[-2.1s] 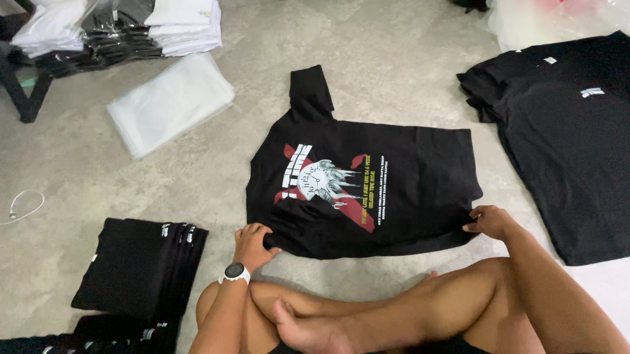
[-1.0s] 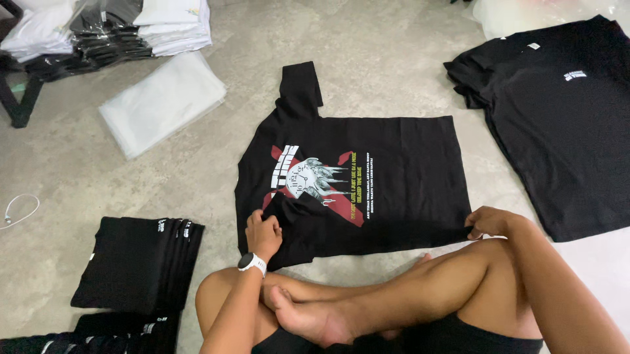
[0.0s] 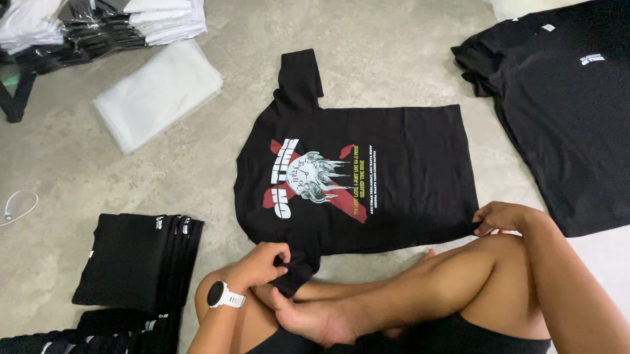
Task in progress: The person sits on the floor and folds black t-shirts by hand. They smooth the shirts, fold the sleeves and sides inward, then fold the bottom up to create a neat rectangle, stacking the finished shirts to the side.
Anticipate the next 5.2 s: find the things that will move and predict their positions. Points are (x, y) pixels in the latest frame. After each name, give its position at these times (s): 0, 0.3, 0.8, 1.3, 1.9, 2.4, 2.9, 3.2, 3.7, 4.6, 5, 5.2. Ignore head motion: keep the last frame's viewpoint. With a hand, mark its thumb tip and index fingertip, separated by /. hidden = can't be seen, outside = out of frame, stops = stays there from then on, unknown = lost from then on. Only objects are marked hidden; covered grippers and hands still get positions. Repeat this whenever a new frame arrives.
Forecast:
black t-shirt with clock graphic: (355, 180) (356, 163) (358, 161) (357, 167) (352, 175) (322, 175) (346, 177) (352, 173) (345, 172) stops
left hand: (284, 270)/(286, 263) (252, 184)/(251, 179) (249, 202)/(241, 197) (243, 218)/(242, 219) (251, 228)/(247, 225) (252, 229)/(245, 228) (262, 226)/(259, 211) (263, 224)/(263, 212) (261, 220)/(260, 213) (266, 219)/(263, 217) (261, 214)/(260, 215) (263, 215)/(260, 217)
right hand: (477, 234)/(473, 226) (486, 195)/(483, 196) (474, 203)/(480, 208) (473, 202)/(488, 209) (322, 183)/(325, 169) (347, 121)/(342, 116) (426, 191)/(418, 165) (418, 194)/(410, 174) (453, 170)/(458, 160) (434, 195)/(439, 191) (449, 163)/(463, 163) (449, 182)/(471, 171)

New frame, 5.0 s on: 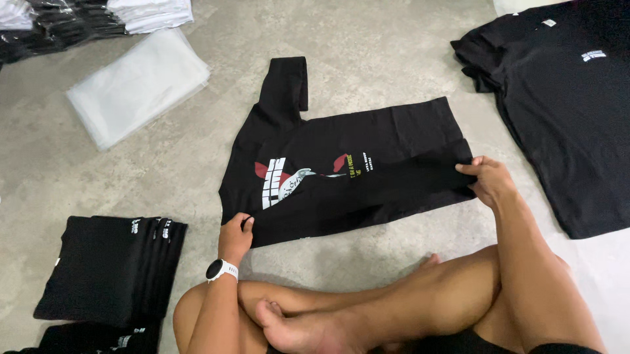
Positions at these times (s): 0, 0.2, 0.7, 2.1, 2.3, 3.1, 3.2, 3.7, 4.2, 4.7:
left hand: (252, 219)/(251, 220) (253, 220)/(251, 221) (252, 220)/(249, 225) (300, 177)/(297, 178) (300, 193)/(291, 184) (247, 220)/(249, 223) (251, 220)/(250, 220) (265, 211)/(263, 219) (256, 204)/(255, 204) (238, 233)/(238, 235)
right hand: (454, 165)/(469, 164) (452, 185)/(474, 173) (481, 176)/(487, 186) (471, 181)/(469, 178) (462, 183)/(467, 177) (478, 184)/(482, 174) (475, 188)/(482, 177) (467, 185)/(477, 183) (473, 180)/(489, 177) (464, 196)/(497, 200)

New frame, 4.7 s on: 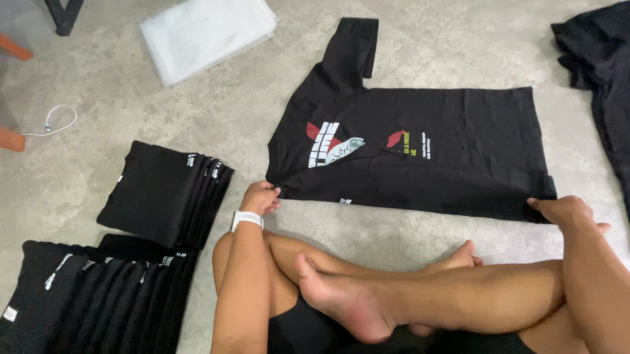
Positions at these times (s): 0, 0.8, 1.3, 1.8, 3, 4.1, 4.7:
black t-shirt with clock graphic: (406, 148) (405, 149) (401, 158) (395, 158) (391, 162) (405, 159) (400, 165)
left hand: (279, 189)/(277, 191) (271, 187)/(272, 192) (263, 208)/(260, 205) (332, 184)/(324, 164) (317, 192)/(320, 195) (310, 105)/(301, 96) (303, 111)/(302, 107)
right hand: (526, 200)/(564, 213) (538, 200)/(550, 213) (534, 217)/(553, 225) (504, 198)/(529, 191) (537, 210)/(554, 202) (509, 116)/(509, 100) (530, 134)/(540, 130)

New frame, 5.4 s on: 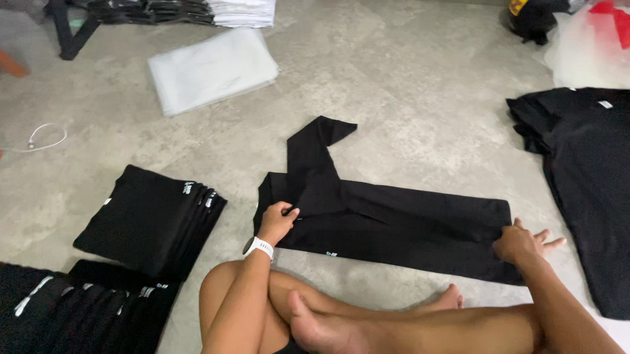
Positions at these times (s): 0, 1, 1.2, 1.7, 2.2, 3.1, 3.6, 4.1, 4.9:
black t-shirt with clock graphic: (384, 224) (364, 218) (357, 214) (375, 222) (380, 224) (384, 225) (381, 225) (385, 226) (387, 225)
left hand: (298, 210)/(292, 206) (294, 198)/(289, 193) (303, 198)/(301, 192) (298, 207)/(305, 208) (311, 191)/(314, 181) (290, 183)/(283, 185) (285, 184)/(273, 173) (280, 182)/(272, 173) (275, 176)/(274, 181)
right hand: (498, 249)/(499, 233) (341, 129)/(340, 123) (414, 157)/(413, 145) (449, 255)/(445, 243) (526, 235)/(531, 245) (479, 217)/(501, 219) (487, 227)/(499, 225) (505, 209)/(511, 215) (510, 207)/(520, 212)

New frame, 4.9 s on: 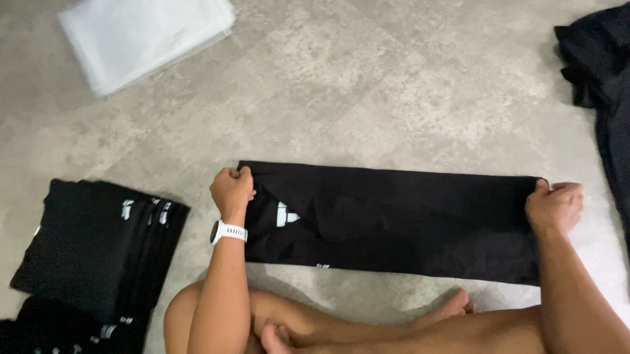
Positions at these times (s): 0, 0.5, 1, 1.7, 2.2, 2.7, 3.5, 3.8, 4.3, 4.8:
black t-shirt with clock graphic: (388, 221) (376, 216) (377, 215) (378, 215) (381, 217) (377, 220) (370, 225) (355, 249) (344, 233) (355, 231)
left hand: (242, 175)/(241, 183) (238, 192)/(237, 207) (286, 188)/(281, 204) (279, 201)/(277, 210) (326, 240)/(320, 208) (314, 260)/(312, 224) (302, 228)/(303, 219) (281, 230)/(280, 198) (276, 197)/(270, 182) (263, 199)/(267, 204)
right hand: (544, 183)/(558, 188) (510, 204)/(540, 216) (512, 213)/(542, 228) (527, 202)/(537, 204) (455, 203)/(491, 200) (457, 211)/(506, 214) (452, 190)/(461, 188) (307, 220)/(310, 215) (299, 167)/(302, 160) (300, 158)/(302, 148)

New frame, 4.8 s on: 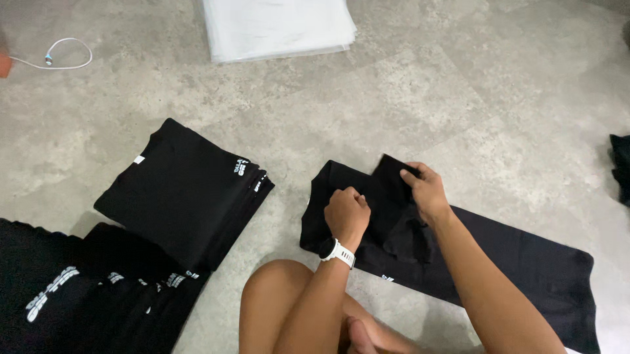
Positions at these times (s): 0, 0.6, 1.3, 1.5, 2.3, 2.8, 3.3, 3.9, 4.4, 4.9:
black t-shirt with clock graphic: (441, 251) (451, 253) (456, 254) (455, 251) (458, 265) (465, 263) (462, 265) (456, 261) (453, 255) (448, 253)
left hand: (360, 198)/(360, 204) (349, 192)/(347, 198) (351, 191)/(349, 195) (352, 193)/(348, 199) (314, 224)/(308, 222) (342, 246)/(332, 247) (331, 239)/(323, 236) (356, 235)/(348, 228) (373, 233)/(365, 227) (375, 230)/(359, 216)
right hand: (398, 172)/(399, 165) (386, 231)/(401, 211) (390, 188)/(393, 195) (390, 190)/(401, 194) (372, 252)/(390, 220) (368, 261)/(373, 232) (372, 247)/(364, 232) (382, 243)/(387, 223) (391, 240)/(391, 222) (388, 240)/(392, 219)

